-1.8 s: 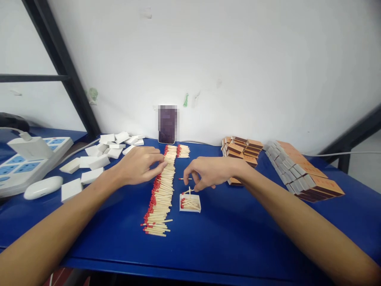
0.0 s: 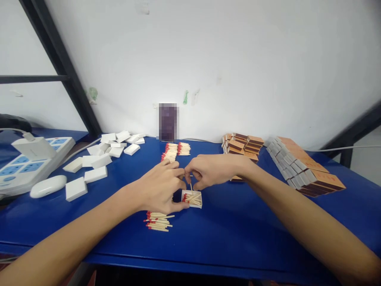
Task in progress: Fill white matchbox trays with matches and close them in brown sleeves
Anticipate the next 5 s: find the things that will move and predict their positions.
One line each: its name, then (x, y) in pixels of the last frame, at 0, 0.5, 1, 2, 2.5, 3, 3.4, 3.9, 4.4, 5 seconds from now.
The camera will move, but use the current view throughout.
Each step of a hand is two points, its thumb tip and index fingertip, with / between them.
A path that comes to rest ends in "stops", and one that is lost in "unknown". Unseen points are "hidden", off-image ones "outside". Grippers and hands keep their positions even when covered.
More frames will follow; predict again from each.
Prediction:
brown matchbox sleeve: (237, 179) (237, 179) (237, 179) (237, 179) hidden hidden hidden (235, 174) (214, 198) (215, 183)
single red-tipped match: (191, 186) (192, 191) (192, 195) hidden hidden hidden hidden hidden hidden hidden
single red-tipped match: (185, 176) (185, 176) (185, 176) (193, 181) (191, 194) hidden hidden hidden hidden hidden
right hand: (197, 189)/(192, 187) (198, 188)/(199, 189) (196, 196)/(203, 192) (202, 182)/(206, 184) (202, 203)/(203, 201) (201, 204)/(205, 203) (197, 202)/(203, 200) (237, 178)/(224, 168) (207, 209)/(196, 187) (213, 190)/(203, 177)

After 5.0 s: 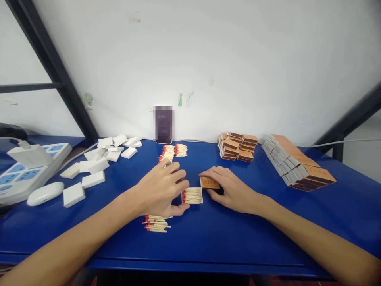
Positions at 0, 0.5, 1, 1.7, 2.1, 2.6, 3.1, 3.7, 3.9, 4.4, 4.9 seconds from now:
white matchbox tray: (192, 195) (190, 202) stops
brown matchbox sleeve: (210, 183) (214, 171) (216, 175) stops
small pile of red-tipped matches: (181, 149) (181, 149) (181, 149) (179, 151) (179, 151) (180, 151) (182, 153) stops
left hand: (188, 203)/(179, 190) (188, 212)/(178, 194) (188, 211)/(179, 197) stops
right hand: (210, 190)/(199, 177) (215, 178)/(207, 168) (184, 157)/(183, 156) (178, 159)/(174, 141) (179, 157)/(172, 145) (179, 157)/(174, 147) (181, 159)/(176, 150) (183, 163)/(177, 147) (185, 165)/(184, 160) (187, 166)/(186, 166) (188, 170)/(189, 172)

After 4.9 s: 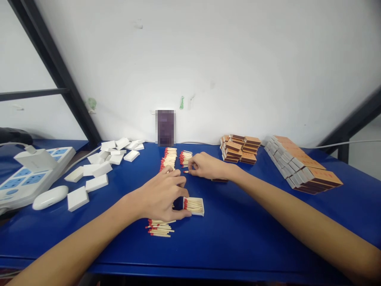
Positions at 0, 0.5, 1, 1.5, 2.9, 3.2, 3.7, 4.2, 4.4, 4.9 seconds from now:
right hand: (191, 172)/(192, 175) (194, 170)/(194, 175) (189, 169)/(193, 172) (187, 165)/(192, 170) (193, 170)/(195, 174) (189, 175)/(194, 175) (189, 178)/(193, 178) (190, 162)/(190, 163) (188, 164)/(188, 166) (191, 169)/(191, 171)

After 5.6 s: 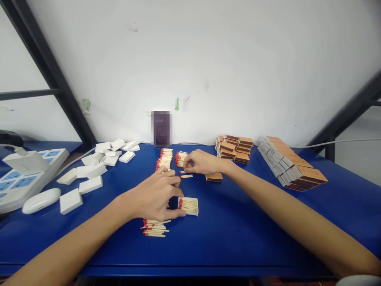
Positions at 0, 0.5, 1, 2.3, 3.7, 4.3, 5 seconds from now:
white matchbox tray: (188, 206) (188, 206) (188, 206) (187, 203) (186, 197) stops
left hand: (185, 215)/(182, 201) (186, 215)/(182, 201) (185, 215)/(182, 201) (185, 212)/(179, 200) (184, 203)/(179, 194) stops
right hand: (188, 170)/(188, 173) (186, 165)/(187, 170) (191, 169)/(190, 173) (187, 176)/(187, 173) (192, 179)/(188, 180) (193, 180)/(189, 181) (194, 182)/(192, 183)

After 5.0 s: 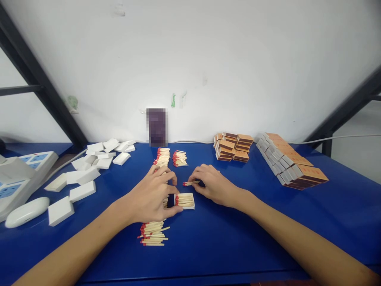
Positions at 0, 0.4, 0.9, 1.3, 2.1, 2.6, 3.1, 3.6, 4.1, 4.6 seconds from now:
few red-tipped matches: (189, 184) (188, 182) (189, 183) (189, 185) (192, 179) (191, 178) (184, 198) stops
right hand: (193, 184)/(190, 185) (192, 182)/(187, 183) (192, 184)/(188, 186) (194, 185)/(188, 187) (197, 179)/(190, 179) (196, 179)/(190, 181) (187, 200)/(181, 203) (185, 202)/(181, 204) (187, 207)/(191, 211) (195, 206)/(199, 210)

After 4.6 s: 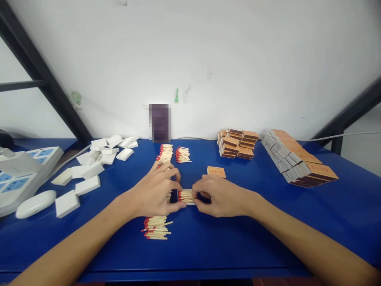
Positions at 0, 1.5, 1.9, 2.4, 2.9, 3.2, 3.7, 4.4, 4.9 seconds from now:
few red-tipped matches: hidden hidden (183, 165) (185, 169) (189, 178) stops
right hand: (198, 202)/(202, 206) (186, 164)/(186, 167) (186, 165)/(187, 165) (189, 169)/(189, 169) (192, 177)/(192, 179) (198, 175)/(193, 174) (198, 173)/(199, 177) (193, 172)/(193, 174) (187, 173)/(189, 175)

